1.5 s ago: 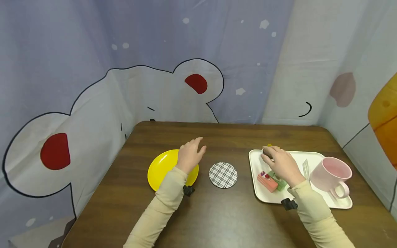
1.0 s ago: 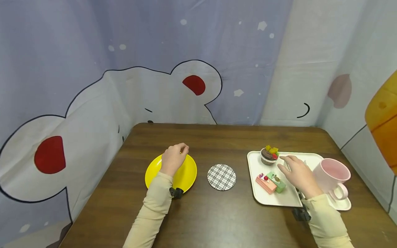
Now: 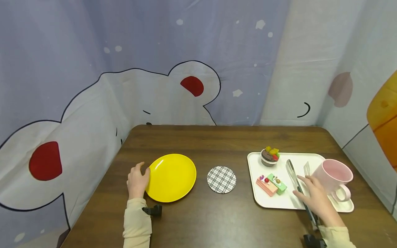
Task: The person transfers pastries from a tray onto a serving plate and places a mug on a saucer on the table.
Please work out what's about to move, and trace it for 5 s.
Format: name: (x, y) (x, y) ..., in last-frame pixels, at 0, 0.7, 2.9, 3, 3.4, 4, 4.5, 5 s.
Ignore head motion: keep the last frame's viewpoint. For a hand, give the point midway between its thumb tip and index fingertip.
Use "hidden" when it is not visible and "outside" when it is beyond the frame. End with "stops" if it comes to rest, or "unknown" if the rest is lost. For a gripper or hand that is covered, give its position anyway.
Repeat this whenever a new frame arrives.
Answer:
metal tongs with dark grips: (300, 189) (301, 196) hidden (309, 211) (300, 207) (301, 204) stops
left hand: (145, 164) (141, 172) (145, 177) stops
right hand: (292, 183) (302, 192) unknown

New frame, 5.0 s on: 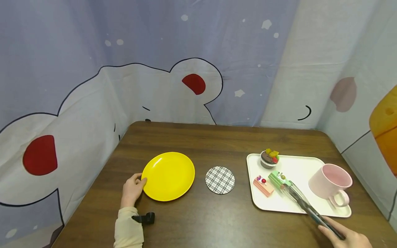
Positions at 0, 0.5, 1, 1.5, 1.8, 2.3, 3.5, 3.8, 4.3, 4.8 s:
metal tongs with dark grips: (310, 210) (306, 205) (289, 200) (270, 196) (256, 194) (226, 194) (196, 200) (196, 202) (201, 206) (217, 204)
green cake slice: (279, 181) (275, 172) (259, 168) (240, 167) (226, 166) (195, 174) (170, 187) stops
right hand: (318, 222) (312, 215) (294, 209) (275, 206) (262, 203) (233, 199) (206, 202) (206, 202) (212, 206) (226, 205)

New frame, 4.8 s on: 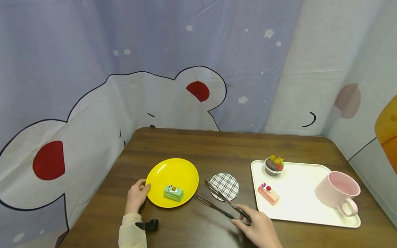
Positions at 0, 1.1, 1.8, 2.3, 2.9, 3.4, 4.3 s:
metal tongs with dark grips: (221, 211) (270, 210) (290, 218) (290, 220) (292, 220) (294, 218) (291, 212)
pink cake slice: (269, 194) (269, 194) (269, 194) (269, 194) (269, 194) (269, 193) (263, 185)
right hand: (230, 212) (278, 215) (299, 225) (301, 228) (300, 227) (300, 228) (297, 222)

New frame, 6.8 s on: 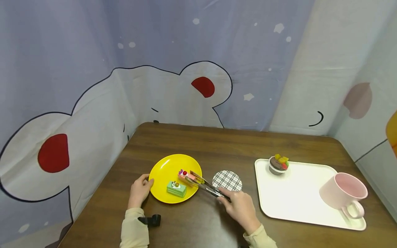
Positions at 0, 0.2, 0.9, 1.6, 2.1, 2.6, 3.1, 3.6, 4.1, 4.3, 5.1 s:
metal tongs with dark grips: (208, 189) (208, 189) (214, 193) (234, 185) (239, 188) (254, 194) (284, 201) (292, 199) (289, 194) (287, 191) (284, 188)
right hand: (215, 192) (216, 192) (224, 193) (241, 192) (248, 193) (263, 200) (289, 207) (297, 202) (293, 194) (291, 191) (286, 196)

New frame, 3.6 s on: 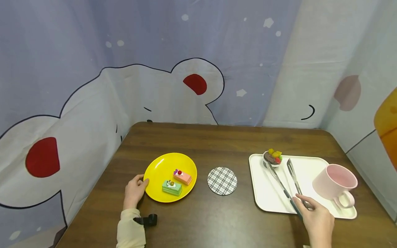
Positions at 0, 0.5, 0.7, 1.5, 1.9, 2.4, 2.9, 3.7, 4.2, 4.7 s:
metal tongs with dark grips: (286, 192) (283, 188) (281, 185) (278, 182) (276, 184) (275, 183) (267, 182) (253, 182) (247, 181) (233, 180)
chocolate fruit cupcake: (272, 158) (272, 158) (273, 158) (273, 158) (270, 158) (268, 156) (260, 155) (243, 155) (235, 155) (218, 156)
right hand: (291, 195) (286, 188) (285, 185) (280, 189) (278, 191) (277, 191) (270, 190) (256, 190) (250, 190) (236, 188)

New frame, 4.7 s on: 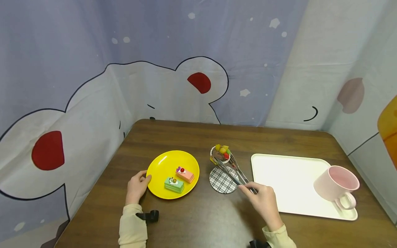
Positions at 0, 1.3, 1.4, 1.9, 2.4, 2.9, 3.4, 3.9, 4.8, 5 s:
metal tongs with dark grips: (235, 179) (205, 176) (205, 176) (200, 178) (201, 178) (201, 179) (203, 179) (211, 182) (234, 186) (249, 181)
chocolate fruit cupcake: (221, 154) (191, 158) (190, 159) (185, 161) stops
right hand: (238, 187) (212, 182) (211, 182) (206, 184) (207, 179) (206, 177) (209, 179) (218, 182) (240, 191) (253, 188)

